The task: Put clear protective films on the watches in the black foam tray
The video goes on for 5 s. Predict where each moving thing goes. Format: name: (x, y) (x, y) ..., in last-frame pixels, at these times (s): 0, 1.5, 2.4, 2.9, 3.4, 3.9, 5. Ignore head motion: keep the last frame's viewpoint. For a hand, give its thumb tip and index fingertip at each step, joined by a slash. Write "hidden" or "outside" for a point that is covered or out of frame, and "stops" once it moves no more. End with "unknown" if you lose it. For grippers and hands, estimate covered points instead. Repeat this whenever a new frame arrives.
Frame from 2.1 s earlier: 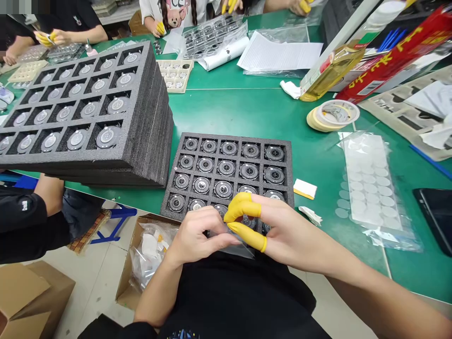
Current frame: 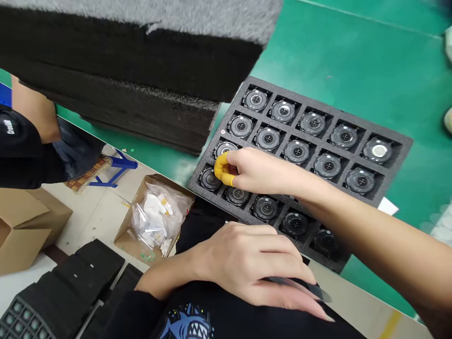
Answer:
clear backing sheet with round films: (297, 285) (286, 275) (281, 273) (280, 273) (272, 263) (361, 271) outside
left hand: (334, 322)/(305, 282) (317, 316)/(291, 273) (311, 313)/(288, 271) (311, 312)/(288, 270) (305, 287)/(287, 264) (421, 293)/(381, 279) outside
right hand: (226, 178)/(225, 182) (224, 175)/(223, 181) (224, 175)/(222, 182) (222, 174)/(220, 180) (266, 178)/(259, 181) (347, 294)/(349, 248) outside

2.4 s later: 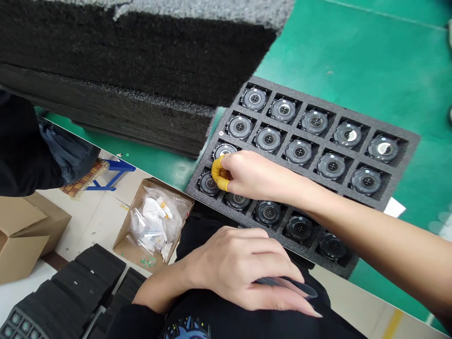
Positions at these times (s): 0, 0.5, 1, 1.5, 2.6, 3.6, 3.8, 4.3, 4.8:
clear backing sheet with round films: (288, 285) (287, 285) (279, 276) (381, 292) outside outside outside outside (430, 300)
left hand: (323, 332)/(295, 282) (323, 331)/(295, 281) (316, 305)/(294, 276) outside/(404, 301) outside outside/(426, 314) outside/(427, 318) outside/(374, 280) (437, 278)/(389, 267)
right hand: (223, 178)/(221, 186) (221, 178)/(219, 184) (268, 183)/(261, 185) (364, 313)/(362, 260) outside outside outside outside outside

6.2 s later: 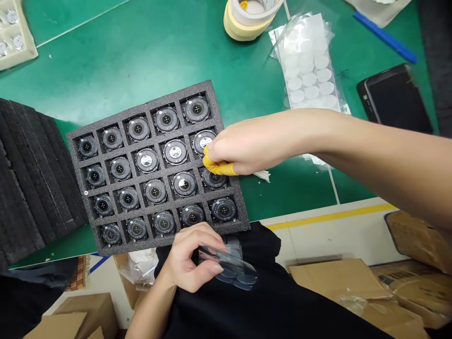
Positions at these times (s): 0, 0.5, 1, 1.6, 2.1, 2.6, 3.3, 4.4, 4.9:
clear backing sheet with round films: (230, 266) (231, 263) (230, 262) (230, 262) (230, 263) (230, 263) (226, 267) (211, 281) (202, 279)
small white and yellow scraper card: (243, 143) (243, 143) (243, 143) (243, 143) (243, 143) (243, 143) (243, 143) (239, 141) (246, 133)
left hand: (223, 272)/(227, 251) (224, 271)/(226, 250) (223, 272)/(226, 250) (222, 272)/(225, 249) (222, 272)/(224, 248) (221, 272)/(223, 249) (214, 268)/(218, 250) (191, 272)/(198, 268) (182, 273)/(190, 267)
right hand: (219, 169)/(228, 176) (219, 166)/(229, 175) (219, 165)/(228, 175) (219, 166)/(229, 173) (219, 165)/(228, 174) (219, 165)/(228, 174) (235, 178)/(235, 179) (243, 148)/(237, 140) (251, 140)/(240, 143)

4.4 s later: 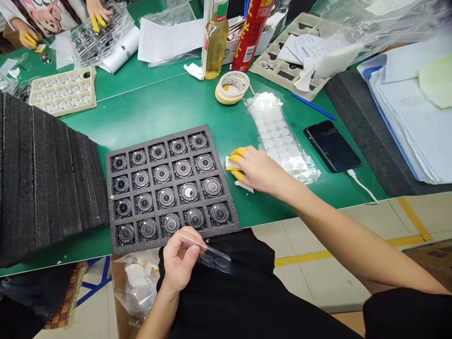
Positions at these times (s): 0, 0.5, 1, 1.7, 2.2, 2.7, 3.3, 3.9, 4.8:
clear backing sheet with round films: (210, 255) (204, 255) (200, 251) (199, 246) (198, 250) (198, 251) (200, 255) stops
small white and yellow scraper card: (232, 164) (236, 158) (213, 194) (208, 189) (215, 190) (208, 183) (215, 196) (210, 183) (217, 181)
left hand: (196, 246)/(201, 248) (189, 247)/(194, 249) (187, 242)/(192, 244) (189, 239)/(193, 239) (188, 241)/(192, 243) (190, 241)/(193, 243) (189, 242)/(192, 245) stops
right hand: (235, 168)/(231, 163) (240, 162)/(233, 164) (226, 196)/(212, 200) (219, 194)/(208, 197) (232, 191)/(214, 195) (222, 183)/(210, 184) (228, 193)/(213, 196) (214, 183)/(217, 188) (217, 181)/(223, 188)

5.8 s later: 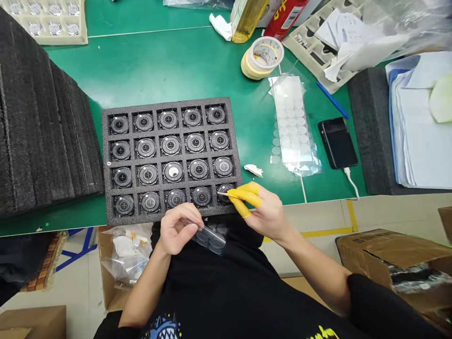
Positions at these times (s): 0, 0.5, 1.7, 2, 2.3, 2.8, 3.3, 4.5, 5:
clear backing sheet with round films: (208, 236) (204, 239) (206, 277) (207, 281) (206, 281) (206, 279) (205, 277) (204, 279) (203, 281)
small white and yellow scraper card: (225, 194) (209, 192) (149, 214) (152, 216) (147, 216) (150, 221) (147, 208) (153, 211) (155, 209)
left hand: (195, 228)/(200, 226) (194, 230)/(199, 227) (205, 282)/(205, 273) (211, 286)/(208, 279) (209, 286)/(207, 278) (210, 282)/(208, 274) (209, 279)/(207, 272) (208, 282)/(207, 275) (207, 284)/(206, 277)
right hand: (234, 198)/(227, 198) (211, 191)/(216, 202) (161, 208)/(154, 210) (163, 207)/(160, 216) (161, 208)/(155, 214) (161, 215)/(157, 221) (151, 209)/(154, 210) (165, 204)/(155, 213) (164, 205)/(164, 210)

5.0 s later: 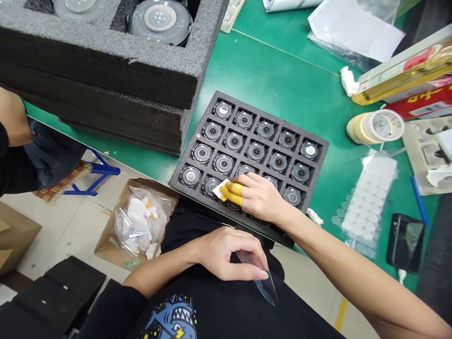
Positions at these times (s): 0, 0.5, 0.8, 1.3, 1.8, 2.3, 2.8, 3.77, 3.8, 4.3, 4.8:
clear backing sheet with round films: (259, 278) (258, 278) (259, 278) (260, 279) (259, 280) (255, 276) (259, 254) (304, 243) (305, 242) (326, 239) (334, 245)
small white and yellow scraper card: (221, 190) (223, 192) (221, 192) (220, 191) (214, 187) (193, 167) (318, 175) (383, 200) stops
left hand: (269, 282)/(260, 276) (271, 285)/(260, 277) (269, 283)/(259, 276) (269, 284)/(259, 277) (270, 283)/(259, 276) (263, 279)/(255, 271) (259, 245)/(249, 245) (300, 232)/(288, 235) (302, 232)/(289, 235) (324, 237)/(306, 226) (318, 237)/(310, 238)
right hand: (231, 191)/(224, 196) (232, 193)/(227, 199) (234, 193)/(224, 197) (230, 191)/(222, 192) (221, 188)/(213, 188) (196, 169)/(196, 172) (313, 177)/(318, 176) (382, 283)/(354, 236) (374, 291)/(348, 239) (319, 238)/(331, 241) (345, 245)/(361, 242)

